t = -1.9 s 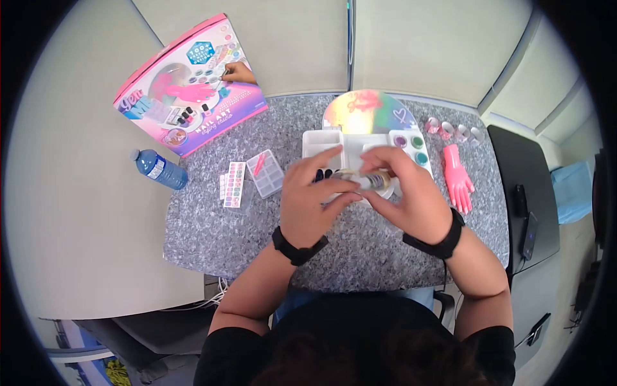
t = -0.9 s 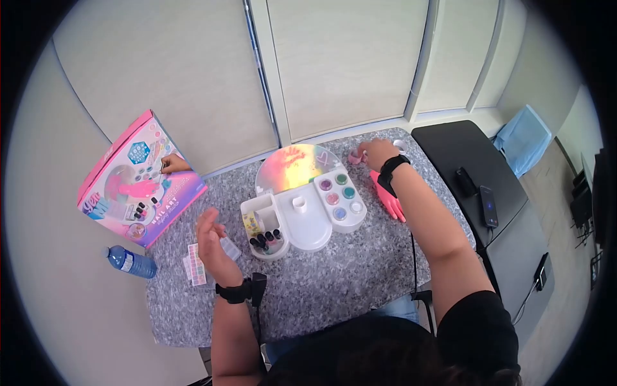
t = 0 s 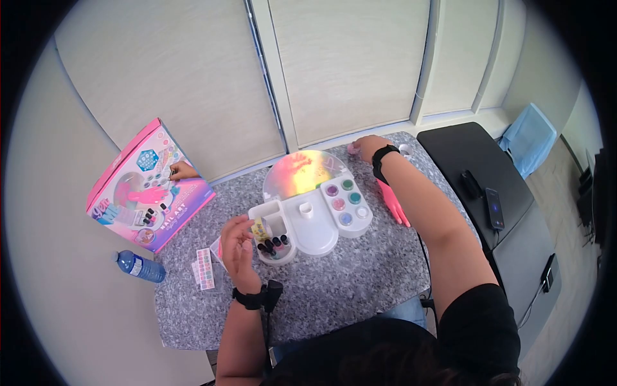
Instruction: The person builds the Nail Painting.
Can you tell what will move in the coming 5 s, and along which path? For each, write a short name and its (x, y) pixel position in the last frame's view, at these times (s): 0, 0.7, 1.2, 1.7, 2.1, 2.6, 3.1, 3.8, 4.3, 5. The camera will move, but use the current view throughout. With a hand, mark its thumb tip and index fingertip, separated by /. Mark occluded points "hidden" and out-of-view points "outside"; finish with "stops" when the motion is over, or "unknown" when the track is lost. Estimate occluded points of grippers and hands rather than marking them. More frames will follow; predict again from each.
pink foil strip coil: (353, 148) (322, 272) (328, 284) (328, 284) (328, 285) (326, 278) (324, 277) (331, 279) stops
pink foil strip coil: hidden hidden (333, 259) (327, 286) (319, 288) (323, 283) (323, 278) (331, 279) stops
pale patterned foil strip coil: (389, 157) (389, 157) (389, 157) (389, 157) (389, 157) (389, 157) (389, 157) (392, 156) (365, 216) (340, 270)
pale patterned foil strip coil: (405, 150) (405, 150) (405, 150) (405, 150) (405, 150) (405, 150) (405, 150) (400, 158) (371, 213) (367, 236)
left hand: (243, 239)/(250, 220) (276, 255)/(291, 244) (319, 263)/(320, 249) (313, 285)/(313, 280) (310, 289)/(313, 286) (315, 288)/(316, 283) (320, 286)/(323, 264) (324, 276)/(318, 259) (320, 271)/(313, 258) (337, 281)/(332, 261)
right hand: (364, 153)/(357, 147) (338, 268)/(334, 268) (343, 270)/(336, 262) (341, 286)/(338, 276) (343, 290)/(335, 286) (339, 295)/(332, 285) (343, 287)/(333, 266) (400, 160)/(394, 152) (378, 224)/(377, 217) (358, 278)/(355, 273)

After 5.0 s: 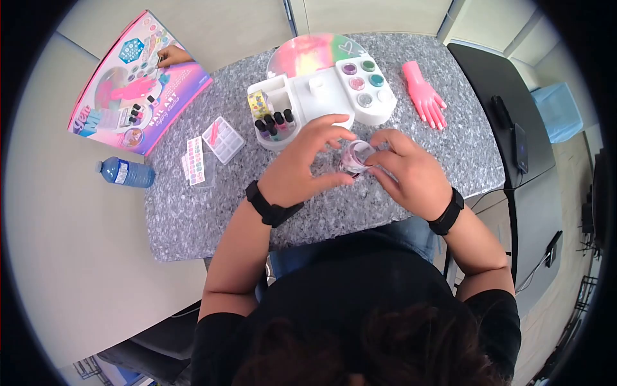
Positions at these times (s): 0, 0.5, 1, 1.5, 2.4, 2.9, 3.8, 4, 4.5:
pink foil strip coil: (351, 171) (351, 171) (351, 171) (351, 171) (351, 171) (351, 171) (331, 172) (331, 170) (324, 153)
pink foil strip coil: (351, 171) (351, 171) (351, 171) (351, 171) (351, 171) (351, 171) (331, 171) (331, 169) (323, 152)
pale patterned foil strip coil: (357, 156) (352, 167) (350, 168) (345, 166) (346, 165) (346, 165) (331, 172) (332, 170) (325, 153)
pale patterned foil strip coil: (393, 119) (388, 139) (388, 139) (388, 139) (349, 166) (343, 162) (330, 165) (330, 165) (325, 153)
left hand: (353, 169)/(348, 141) (332, 180)/(330, 163) (333, 186)/(325, 172) (333, 186)/(336, 163) (334, 178)/(331, 163) (328, 174)/(319, 162) (329, 187)/(325, 139) (331, 187)/(328, 141) (326, 170)/(322, 116)
right hand: (377, 171)/(375, 162) (369, 181)/(373, 166) (365, 184)/(374, 165) (374, 176)/(379, 154) (366, 180)/(363, 174) (367, 181)/(366, 172) (350, 185)/(343, 168) (351, 186)/(344, 168) (343, 166)/(337, 139)

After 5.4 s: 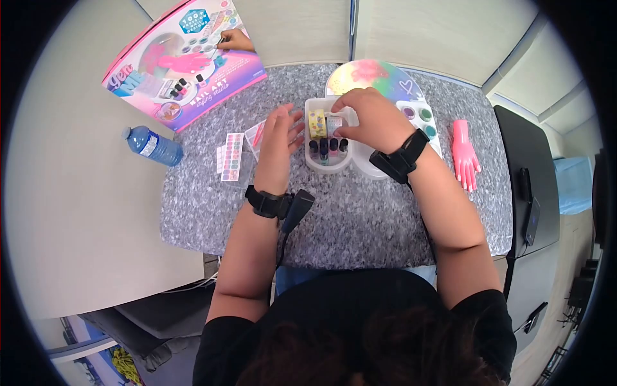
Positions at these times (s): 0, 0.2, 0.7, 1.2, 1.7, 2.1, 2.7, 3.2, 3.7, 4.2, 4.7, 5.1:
pink foil strip coil: (334, 125) (335, 126) (341, 134) (342, 133) (347, 146) (351, 159) stops
pale patterned foil strip coil: (334, 125) (335, 126) (343, 134) (343, 133) (347, 146) (351, 159) stops
white nail studio tray: (372, 138) (372, 138) (372, 138) (379, 144) (383, 158) (389, 159) stops
clear compartment case: (256, 138) (256, 138) (256, 138) (256, 138) (256, 138) (264, 143) (276, 146) (272, 130) (264, 119) (315, 117) (329, 123) (327, 119)
pink tweezers: (258, 134) (258, 134) (258, 134) (258, 134) (258, 134) (257, 134) (268, 136) (254, 126) (253, 125) (293, 123) (295, 134) (296, 141)
left hand: (277, 104)/(289, 104) (280, 104)/(290, 104) (286, 105)/(298, 108) (289, 108)/(301, 110) (303, 116)/(300, 113) (263, 142)/(250, 123) (271, 145)/(259, 125) (261, 123)/(252, 115) (261, 118)/(258, 104) (298, 121)/(303, 103) (289, 130)/(288, 117) (260, 108)/(259, 95)
right hand: (341, 127)/(338, 108) (343, 131)/(342, 113) (353, 133)/(347, 116) (346, 137)/(343, 110) (357, 155)/(349, 131) (381, 145)/(377, 120) (378, 142)/(373, 119) (370, 145)/(366, 123) (357, 134)/(349, 111) (330, 120)/(324, 103) (343, 118)/(337, 103) (368, 87)/(365, 58)

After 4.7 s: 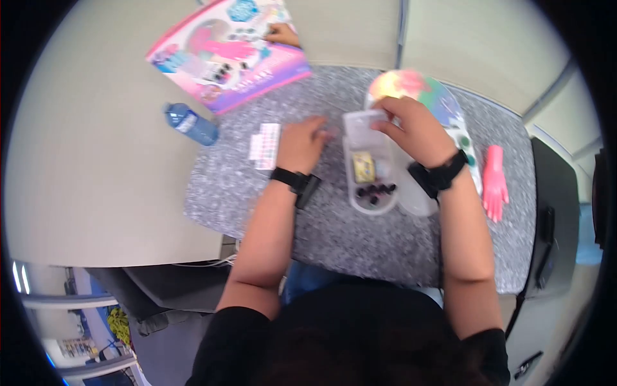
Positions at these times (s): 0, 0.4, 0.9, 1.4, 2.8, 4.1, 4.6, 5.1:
small nail sticker sheet: (255, 148) (255, 148) (252, 146) (249, 122) (366, 134) hidden hidden hidden
long colorful nail sticker sheet: (268, 146) (268, 146) (268, 146) (268, 146) (281, 166) (319, 143) (298, 142) (302, 139)
left hand: (326, 129)/(327, 116) (300, 103)/(300, 91) (246, 150)/(240, 126) (238, 124)/(236, 101) (291, 150)/(281, 129) (331, 139)/(319, 98) (296, 128)/(289, 107) (320, 125)/(318, 120)
right hand: (379, 125)/(375, 110) (407, 98)/(406, 68) (457, 125)/(455, 114) (419, 119)/(415, 103) (384, 134)/(390, 128) (361, 143)/(359, 123) (376, 133)/(371, 115) (360, 144)/(360, 126)

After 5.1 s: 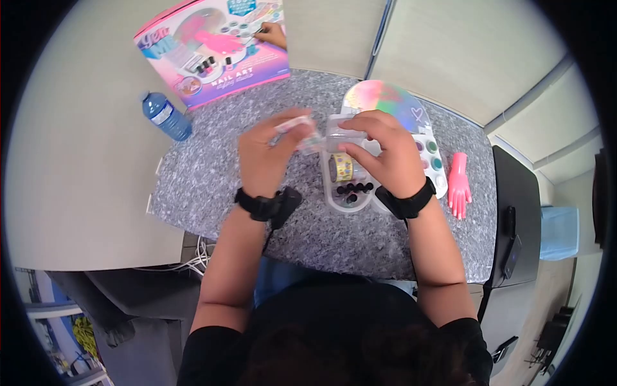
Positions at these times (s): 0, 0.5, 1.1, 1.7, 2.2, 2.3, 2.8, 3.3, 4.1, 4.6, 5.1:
pink tweezers: (310, 145) (306, 145) (275, 141) (297, 145) (334, 155) (354, 143) (367, 142) (386, 144) (402, 134) (404, 130) (401, 125)
left hand: (312, 123)/(308, 119) (302, 147)/(297, 135) (268, 144)/(263, 138) (289, 151)/(288, 147) (286, 153)/(288, 139) (264, 153)/(262, 139) (294, 133)/(294, 130) (350, 153)/(362, 139) (382, 133)/(383, 124) (366, 123)/(370, 116) (362, 119)/(365, 114)
right hand: (347, 144)/(349, 128) (353, 139)/(359, 133) (353, 141)/(354, 134) (349, 152)/(350, 137) (352, 161)/(352, 154) (360, 148)/(365, 140) (375, 146)/(379, 135) (404, 154)/(414, 134) (418, 139)/(427, 129) (424, 136)/(433, 128) (421, 132)/(434, 127)

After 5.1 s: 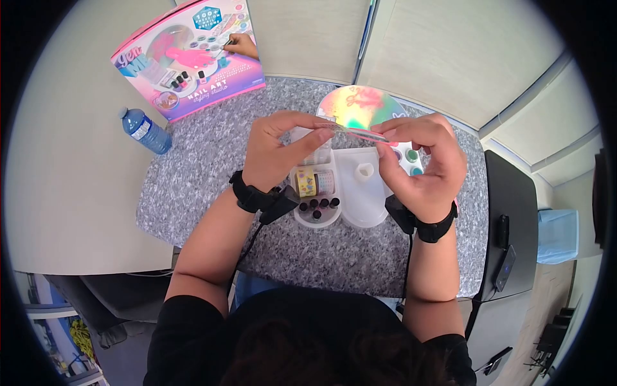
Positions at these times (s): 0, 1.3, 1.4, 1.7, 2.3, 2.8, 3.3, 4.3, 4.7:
clear compartment case: (308, 141) (308, 141) (308, 141) (308, 141) (312, 141) (312, 138) (316, 131) stops
pink tweezers: (364, 135) (367, 134) (355, 136) (338, 146) (331, 158) (330, 154) (335, 144) stops
long colorful nail sticker sheet: hidden hidden hidden hidden (304, 149) (304, 141) (312, 134) stops
pink practice hand: (448, 198) (448, 198) (448, 198) (448, 198) (448, 198) (448, 198) (443, 191) (377, 155) (371, 157)
left hand: (322, 131)/(326, 125) (325, 134)/(327, 128) (328, 138)/(331, 131) (318, 146)/(325, 129) (306, 157)/(312, 117) (307, 151)/(305, 126) (312, 139)/(302, 133) (313, 141)/(312, 130) (314, 141)/(313, 129)
right hand: (380, 144)/(391, 137) (373, 141)/(382, 131) (362, 143)/(368, 133) (353, 148)/(357, 137) (338, 157)/(339, 148) (341, 157)/(344, 150) (432, 210)/(449, 179) (368, 180)/(382, 149) (360, 184)/(374, 153)

